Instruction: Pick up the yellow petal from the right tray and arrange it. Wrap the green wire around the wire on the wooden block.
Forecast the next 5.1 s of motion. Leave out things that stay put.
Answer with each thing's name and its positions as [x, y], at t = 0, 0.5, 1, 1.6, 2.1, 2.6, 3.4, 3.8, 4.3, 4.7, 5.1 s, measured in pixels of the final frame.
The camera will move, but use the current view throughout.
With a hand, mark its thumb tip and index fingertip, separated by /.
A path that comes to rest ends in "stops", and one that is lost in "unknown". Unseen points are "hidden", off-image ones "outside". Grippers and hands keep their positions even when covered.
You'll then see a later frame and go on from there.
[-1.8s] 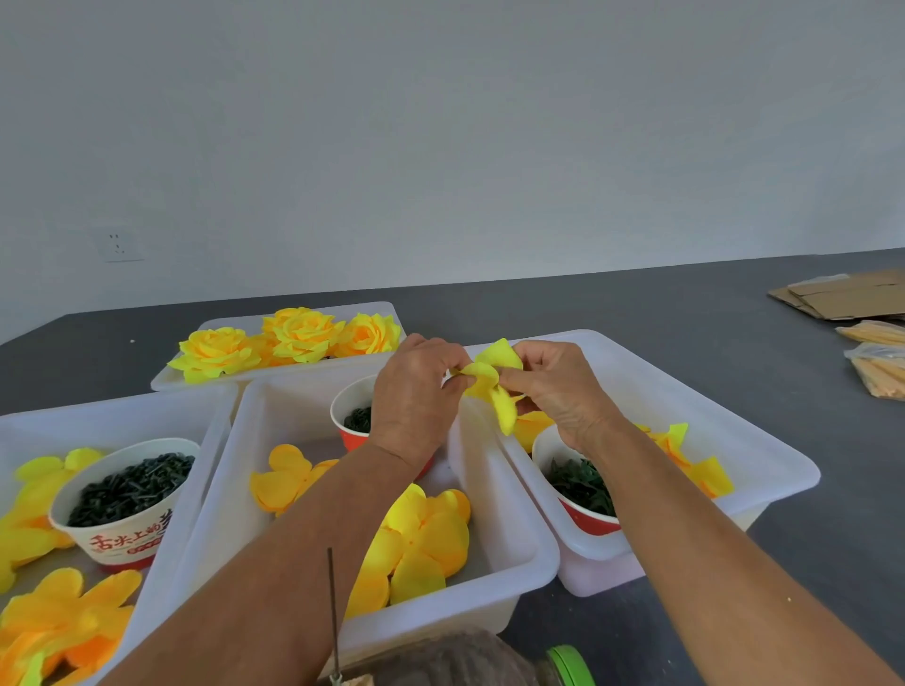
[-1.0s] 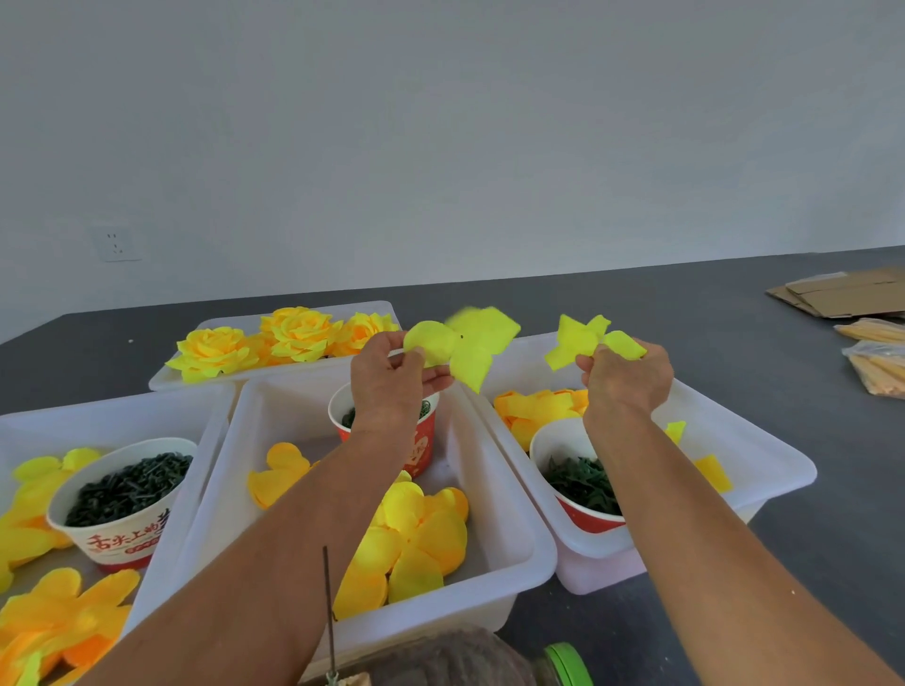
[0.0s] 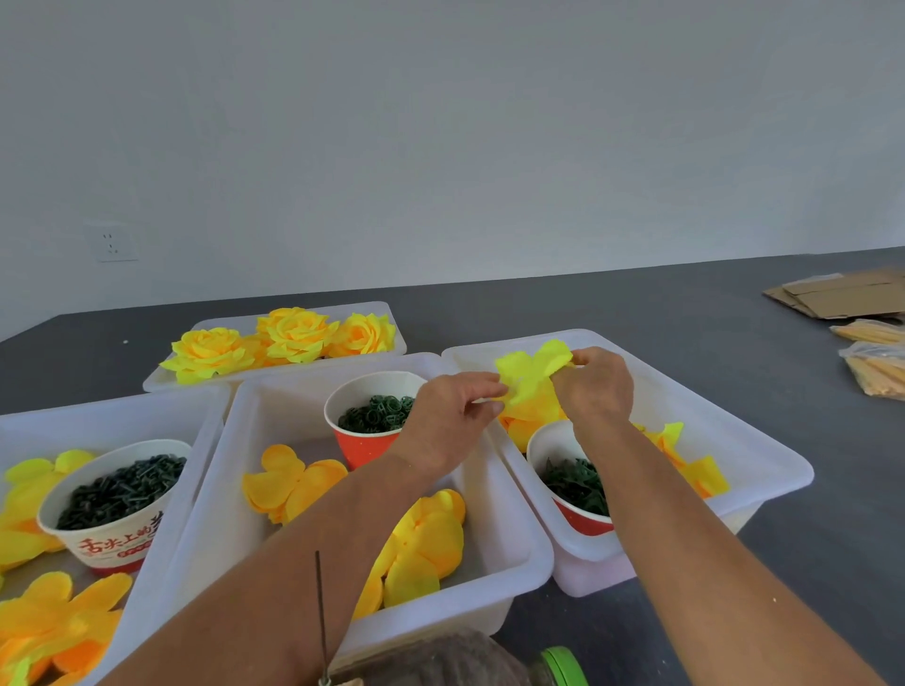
yellow fabric petal layer: [520, 380] [532, 416] [532, 416] hidden hidden hidden hidden hidden hidden hidden hidden
yellow fabric petal layer: [540, 364] [545, 399] [552, 416] stops
small green plastic flower part: hidden hidden hidden hidden hidden hidden [157, 424] [241, 409] [364, 415] [346, 509] [330, 528]
left hand: [493, 398]/[501, 379] [473, 381]/[481, 365] [416, 314]/[422, 315] [267, 388]/[287, 393] [111, 469]/[132, 466] [126, 495]/[142, 477] [146, 408]/[156, 421] [246, 402]/[234, 415] [264, 520]/[272, 494] [327, 625]/[323, 594] [339, 583]/[329, 590]
right hand: [563, 368]/[566, 355] [571, 386]/[563, 389] [563, 337]/[546, 351] [347, 384]/[341, 402] [222, 448]/[213, 463] [239, 463]/[236, 476] [248, 424]/[236, 424] [238, 440]/[235, 404] [359, 445]/[353, 405] [347, 560]/[326, 491] [337, 576]/[313, 513]

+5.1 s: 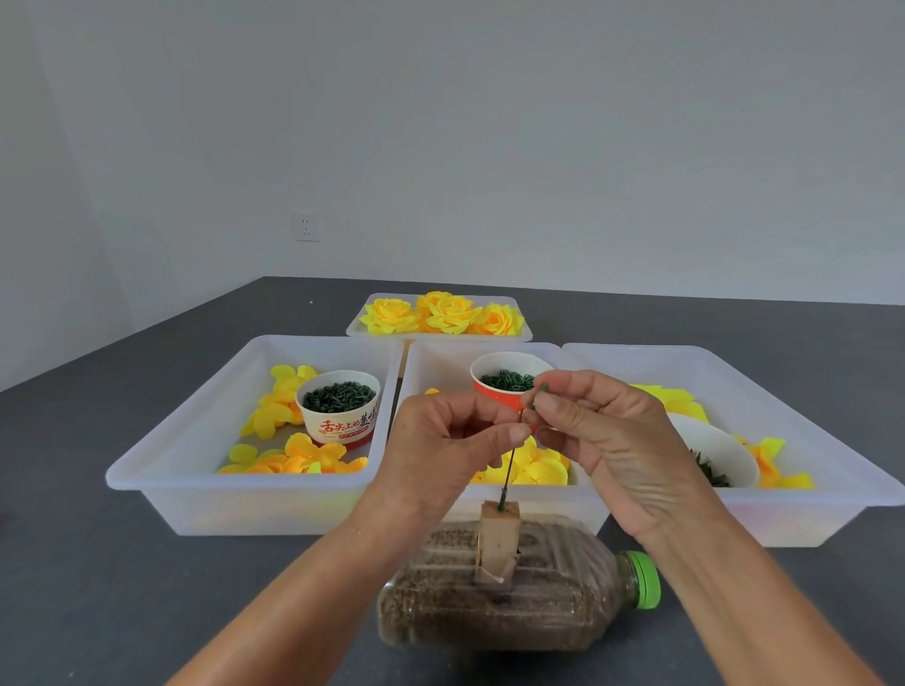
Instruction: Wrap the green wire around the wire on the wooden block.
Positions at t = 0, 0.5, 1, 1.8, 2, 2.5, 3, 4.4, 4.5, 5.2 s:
small green plastic flower part: [540, 392] [521, 404] [518, 404] [522, 393] [520, 406] [509, 456] [506, 483] stops
left hand: [527, 433]/[526, 431] [524, 429]/[523, 432] [525, 427]/[523, 434] [523, 426]/[523, 434] [523, 431]/[522, 444] [494, 460]/[507, 461] [521, 465]/[518, 465] [513, 464]/[519, 472] [513, 464]/[519, 467] [334, 434]/[330, 429]
right hand: [544, 412]/[529, 386] [521, 407]/[516, 392] [516, 401]/[500, 392] [523, 412]/[516, 390] [507, 422]/[515, 397] [495, 456]/[510, 410] [490, 489]/[505, 465] [496, 491]/[492, 475] [495, 489]/[492, 474] [510, 432]/[510, 425]

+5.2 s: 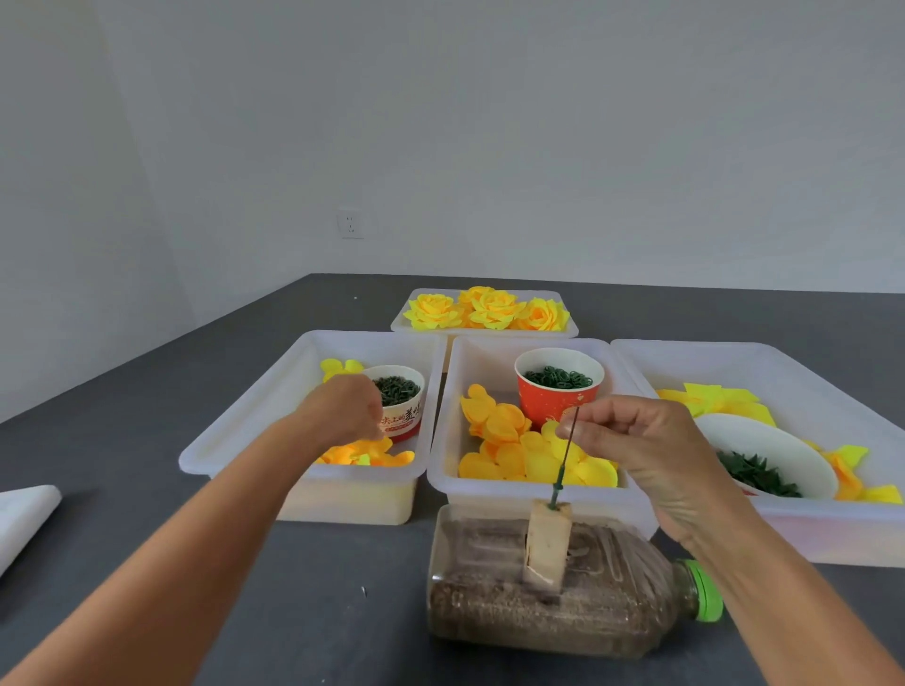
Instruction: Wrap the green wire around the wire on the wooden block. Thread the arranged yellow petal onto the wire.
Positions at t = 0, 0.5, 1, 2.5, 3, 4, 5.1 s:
yellow fabric petal layer: hidden hidden [373, 390] [551, 330] [587, 347] [600, 373] [570, 357]
left hand: [382, 428]/[377, 422] [378, 455]/[351, 454] [366, 398]/[366, 387] [535, 330]/[542, 329] [550, 359]/[555, 329] [586, 378]/[581, 364] [572, 352]/[562, 324]
right hand: [559, 432]/[560, 424] [534, 431]/[535, 431] [537, 435]/[541, 430] [582, 358]/[567, 319] [596, 345]/[594, 318] [638, 362]/[627, 325] [580, 373]/[599, 350]

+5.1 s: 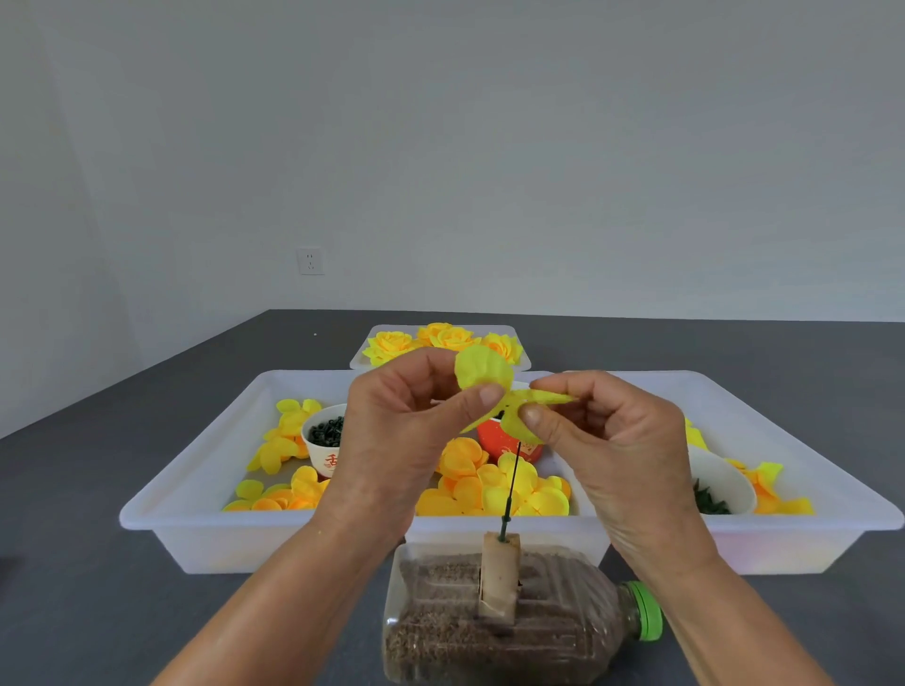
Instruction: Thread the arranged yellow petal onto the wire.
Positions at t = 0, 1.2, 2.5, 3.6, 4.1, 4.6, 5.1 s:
yellow fabric petal layer: [506, 397] [553, 416] [525, 413] [519, 444] [514, 471] [510, 512] [512, 527]
left hand: [505, 395]/[498, 369] [522, 414]/[504, 419] [503, 405]/[506, 398] [500, 435]/[500, 421] [500, 461]/[504, 450] [490, 497]/[500, 496] [479, 501]/[494, 505]
right hand: [518, 411]/[531, 390] [562, 396]/[562, 386] [525, 411]/[535, 400] [526, 459]/[531, 441] [518, 473]/[515, 457] [513, 501]/[510, 503] [520, 506]/[518, 507]

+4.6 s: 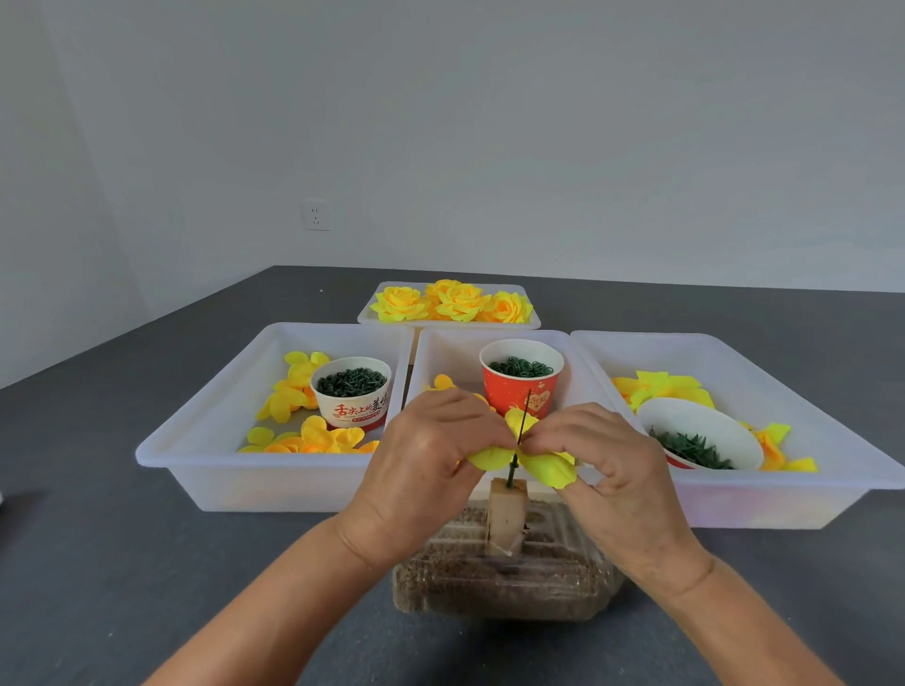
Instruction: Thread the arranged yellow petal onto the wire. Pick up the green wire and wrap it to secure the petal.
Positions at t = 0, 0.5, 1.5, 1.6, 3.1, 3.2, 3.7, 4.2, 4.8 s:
yellow fabric petal layer: [520, 458] [522, 473] [513, 489] stops
left hand: [501, 443]/[511, 443] [490, 447]/[504, 451] [504, 450]/[493, 447] [498, 430]/[495, 429] [477, 368]/[481, 377] stops
right hand: [524, 447]/[520, 450] [530, 453]/[528, 454] [532, 485]/[528, 461] [543, 451]/[535, 447] [515, 351]/[507, 343] [509, 359]/[498, 356] [512, 360]/[511, 362] [512, 348]/[506, 342] [509, 356]/[516, 342]

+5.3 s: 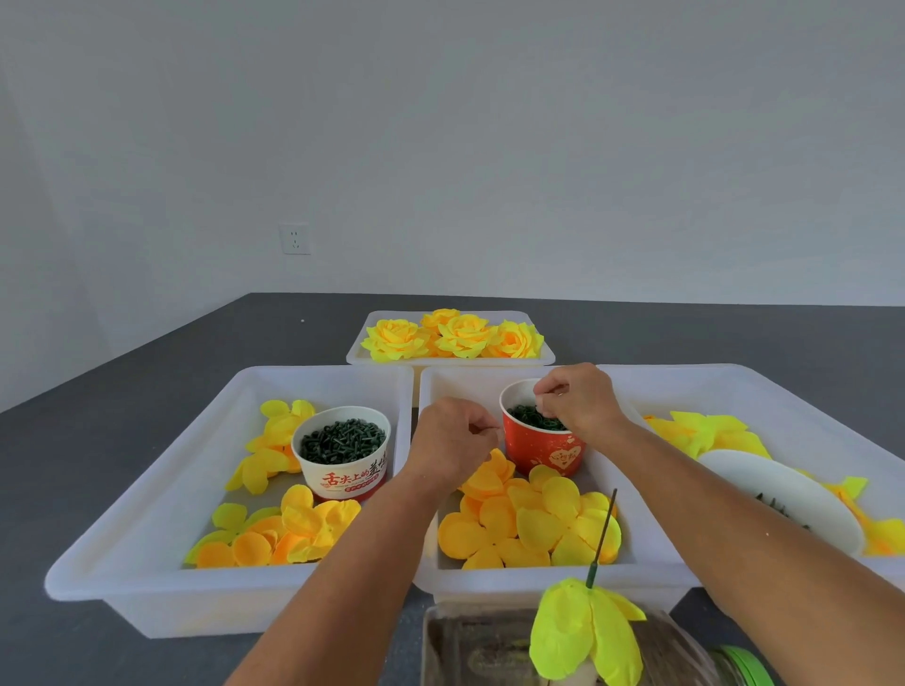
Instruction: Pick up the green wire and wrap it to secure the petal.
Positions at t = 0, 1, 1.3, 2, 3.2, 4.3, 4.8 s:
small green plastic flower part: [544, 395] [628, 452] [638, 486] [621, 503] [610, 495] [609, 490] [614, 497]
left hand: [492, 429]/[500, 437] [634, 552]/[624, 542] [633, 559]/[625, 557] [626, 551]/[621, 558] [625, 554]/[618, 555] [623, 553]/[615, 554] [624, 556]/[623, 561]
right hand: [540, 399]/[536, 390] [648, 467]/[626, 438] [652, 519]/[636, 476] [618, 530]/[619, 495] [593, 507]/[617, 466] [586, 500]/[625, 449] [595, 507]/[629, 462]

